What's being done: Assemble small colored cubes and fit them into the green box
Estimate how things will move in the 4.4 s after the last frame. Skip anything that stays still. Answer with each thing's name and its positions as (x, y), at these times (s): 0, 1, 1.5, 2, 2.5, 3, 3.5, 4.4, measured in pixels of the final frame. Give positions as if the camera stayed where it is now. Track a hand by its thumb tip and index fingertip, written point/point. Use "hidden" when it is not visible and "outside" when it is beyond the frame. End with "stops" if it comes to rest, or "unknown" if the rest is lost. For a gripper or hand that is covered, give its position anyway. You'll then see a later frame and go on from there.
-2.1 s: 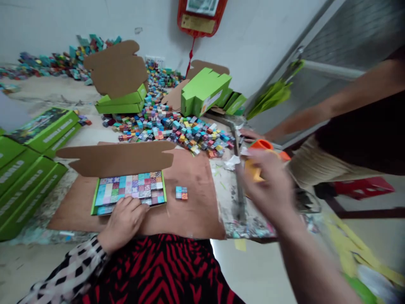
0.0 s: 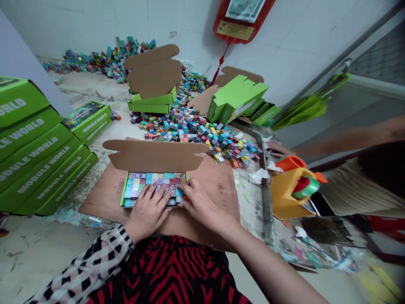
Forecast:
left hand: (169, 206)/(171, 193) (170, 206)/(171, 192) (176, 205)/(180, 190) (175, 204)/(178, 190) (174, 205)/(180, 191) (173, 204)/(179, 189) (174, 205)/(180, 190) (166, 198)/(171, 184)
right hand: (183, 201)/(177, 193) (226, 195)/(224, 179) (183, 206)/(185, 182) (182, 207)/(184, 184) (185, 207)/(187, 183) (231, 157)/(248, 151) (229, 157)/(240, 150) (218, 166)/(222, 158)

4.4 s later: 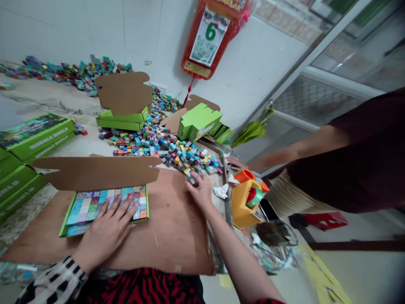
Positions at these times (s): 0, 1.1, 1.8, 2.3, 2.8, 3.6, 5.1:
pastel blue and yellow four-cube block: (190, 178) (170, 192) (170, 192) (170, 192) (166, 193) (186, 231) (191, 228)
left hand: (132, 222)/(138, 205) (147, 251)/(161, 237) (173, 212)/(173, 195) (162, 223)/(169, 212) (160, 229)/(167, 223) (142, 242)/(153, 230) (177, 218)/(172, 213)
right hand: (187, 182)/(190, 174) (196, 174)/(196, 168) (178, 208)/(176, 193) (178, 196)/(174, 188) (166, 197)/(166, 191) (190, 237)/(186, 223) (188, 209)/(183, 197)

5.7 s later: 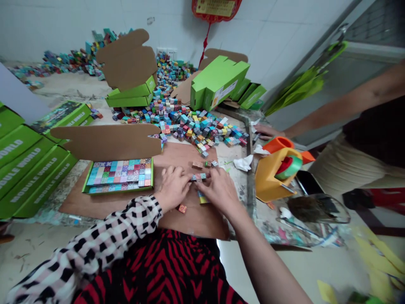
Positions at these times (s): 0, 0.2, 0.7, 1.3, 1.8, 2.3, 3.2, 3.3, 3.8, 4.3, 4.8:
row of pink and blue cubes: (198, 177) (201, 177) (198, 176) (191, 179) (192, 180) (192, 179) (113, 184) (112, 184) (107, 186) (110, 187) hidden
left hand: (189, 183)/(191, 179) (197, 180)/(199, 178) (191, 181)/(194, 173) (176, 180)/(179, 179) (186, 181)/(185, 176) (186, 182)/(186, 173) (98, 189)/(108, 184) (96, 189)/(107, 184) (93, 187)/(103, 184) (92, 193)/(96, 179) (121, 195)/(127, 186)
right hand: (198, 181)/(204, 176) (198, 182)/(202, 184) (212, 177)/(212, 177) (201, 180)/(196, 176) (194, 182)/(191, 174) (196, 183)/(193, 172) (119, 187)/(123, 187) (117, 187)/(122, 186) (121, 191)/(116, 181) (126, 192)/(129, 193) (189, 174)/(188, 172)

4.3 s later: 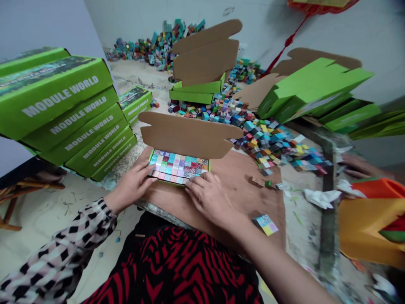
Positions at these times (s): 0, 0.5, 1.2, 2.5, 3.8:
short strip of brown cubes: (258, 181) (258, 181) (244, 190) (198, 183) hidden
left hand: (154, 178)/(155, 165) (180, 189)/(184, 181) (185, 192)/(195, 186) (184, 192)/(194, 187) (175, 190)/(185, 182)
right hand: (188, 189)/(186, 189) (265, 193)/(258, 188) (245, 191)/(244, 191) (208, 192)/(198, 183) (191, 187)/(187, 185)

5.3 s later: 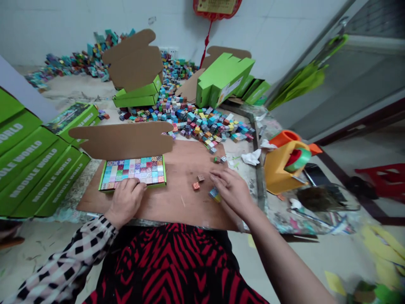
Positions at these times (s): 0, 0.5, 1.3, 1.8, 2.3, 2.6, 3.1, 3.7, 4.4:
pastel blue and yellow four-cube block: (216, 195) (216, 195) (217, 184) (216, 184) (210, 190) (209, 192) stops
orange patterned cube: (196, 186) (197, 178) (207, 183) (205, 184) hidden hidden hidden hidden hidden
green and black patterned cube pair: (220, 160) (220, 160) (220, 160) (220, 160) (220, 160) (220, 160) (217, 180) (217, 190) (212, 192)
left hand: (144, 187)/(144, 186) (149, 192)/(150, 192) (198, 187)/(205, 187) (203, 188)/(205, 182) (200, 195)/(210, 178) (202, 197)/(209, 185) (204, 201)/(205, 184) (202, 197)/(204, 184) (202, 198)/(206, 184)
right hand: (208, 179)/(205, 175) (207, 177)/(210, 169) (220, 190)/(212, 178) (217, 187)/(208, 177) (210, 196)/(201, 181) (225, 178)/(215, 167) (218, 183)/(215, 175) (218, 197)/(214, 187) (214, 202)/(207, 184)

